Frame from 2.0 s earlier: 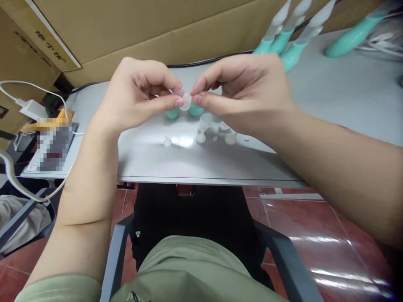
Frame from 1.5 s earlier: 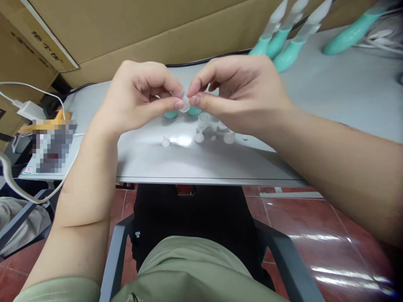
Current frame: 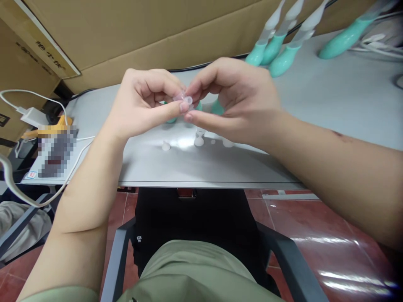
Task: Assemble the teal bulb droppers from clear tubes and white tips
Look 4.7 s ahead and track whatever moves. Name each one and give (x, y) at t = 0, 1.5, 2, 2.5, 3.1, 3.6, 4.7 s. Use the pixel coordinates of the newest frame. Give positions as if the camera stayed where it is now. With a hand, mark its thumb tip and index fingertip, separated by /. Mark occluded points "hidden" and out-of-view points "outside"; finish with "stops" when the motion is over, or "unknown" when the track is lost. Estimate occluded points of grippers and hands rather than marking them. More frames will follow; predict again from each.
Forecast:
clear plastic tube: (187, 103) (206, 74) (198, 84) (197, 86) (194, 97) (192, 103) (177, 91)
teal bulb: (171, 121) (169, 101) (177, 108) (177, 108) (173, 107) (172, 109) (160, 100)
white dropper tip: (166, 146) (166, 146) (166, 146) (166, 146) (166, 146) (166, 146) (196, 81)
left hand: (207, 111)/(183, 107) (177, 107)/(171, 106) (190, 100)/(182, 114) (190, 97)/(176, 116) (193, 106)/(173, 118) (194, 109)/(175, 120) (187, 95)/(176, 106)
right hand: (174, 119)/(189, 106) (189, 82)/(206, 63) (186, 103)/(194, 74) (180, 103)/(189, 93) (187, 104)/(186, 102) (185, 111)/(178, 108) (189, 81)/(201, 84)

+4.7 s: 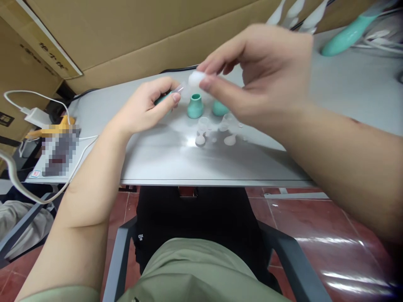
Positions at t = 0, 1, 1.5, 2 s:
clear plastic tube: (178, 91) (184, 96) (184, 99) (186, 96)
teal bulb: (161, 99) (168, 102) (167, 104) (171, 117)
white dropper tip: (196, 80) (193, 90) (193, 93) (195, 89)
left hand: (188, 94)/(177, 105) (194, 96)/(191, 105) (197, 98)/(187, 112) (198, 92)/(186, 113)
right hand: (189, 80)/(201, 83) (183, 95)/(194, 85) (187, 94)/(193, 89) (189, 90)/(188, 88)

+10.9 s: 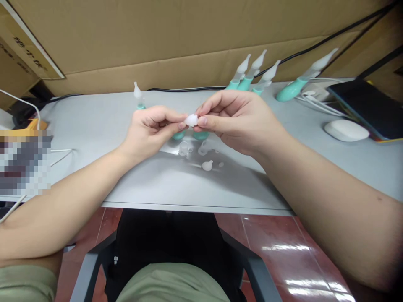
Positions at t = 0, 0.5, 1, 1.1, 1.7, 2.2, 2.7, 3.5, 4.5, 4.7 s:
white dropper tip: (191, 121) (192, 122) (192, 124) (192, 125) (189, 114) (191, 115) (191, 119) (189, 118) (191, 130) (188, 128)
small white plug: (197, 121) (197, 123) (198, 125) (198, 126) (196, 115) (197, 115) hidden hidden hidden (194, 128)
left hand: (188, 127)/(189, 121) (191, 130)/(188, 123) (191, 133)/(186, 124) (192, 133)/(184, 125) (191, 121)/(185, 118) (187, 126)/(187, 118) (191, 131)/(190, 123) (190, 129)/(190, 118) (189, 138)/(188, 136) (214, 137)/(202, 133)
right hand: (192, 123)/(199, 116) (193, 127)/(193, 118) (191, 128)/(194, 121) (191, 129)/(195, 122) (180, 116)/(197, 115) (181, 118)/(198, 115) (186, 118)/(201, 112) (178, 120)/(195, 120) (181, 132)/(193, 125) (180, 126)/(191, 123)

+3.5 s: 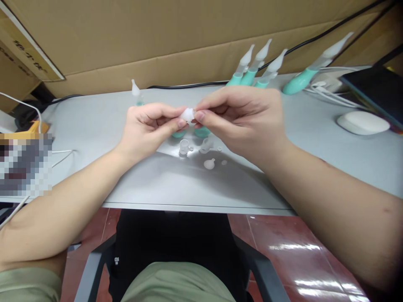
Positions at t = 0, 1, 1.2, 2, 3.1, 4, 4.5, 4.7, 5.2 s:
white dropper tip: (188, 115) (191, 128) (187, 125) (178, 160) (177, 167) stops
clear plastic tube: (184, 148) (184, 148) (184, 148) (184, 148) (185, 131) (186, 131) (186, 132) (187, 131) (190, 124)
left hand: (190, 126)/(190, 115) (189, 136)/(188, 134) (215, 135)/(203, 130) (175, 164)/(181, 169) (181, 133)/(180, 134) (182, 131)/(179, 134) (186, 132)/(180, 137) (194, 131)/(179, 135) (195, 133)/(188, 130)
right hand: (177, 117)/(194, 117) (180, 129)/(192, 122) (178, 124)/(190, 121) (193, 143)/(194, 154) (185, 124)/(194, 133) (181, 128)/(194, 132) (176, 132)/(190, 132) (179, 129)/(190, 129) (182, 133)/(189, 131)

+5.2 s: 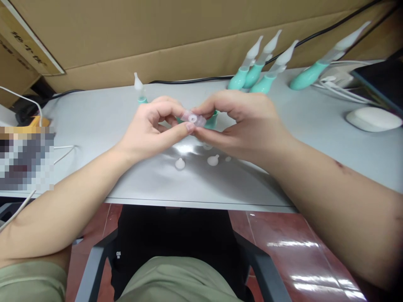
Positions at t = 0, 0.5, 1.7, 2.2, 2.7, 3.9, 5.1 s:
clear plastic tube: (194, 119) (193, 122) (202, 106) (203, 104) (205, 101) (196, 116) (194, 121)
teal bulb: (183, 119) (183, 119) (183, 119) (182, 122) (187, 131) (178, 134) (173, 132)
left hand: (200, 128)/(192, 125) (197, 121)/(186, 129) (194, 126)/(190, 103) (184, 124)/(186, 116) (199, 130)/(193, 123) (215, 136)/(188, 139) (213, 138)/(179, 144)
right hand: (185, 128)/(192, 126) (191, 130)/(193, 128) (199, 112)/(195, 107) unknown

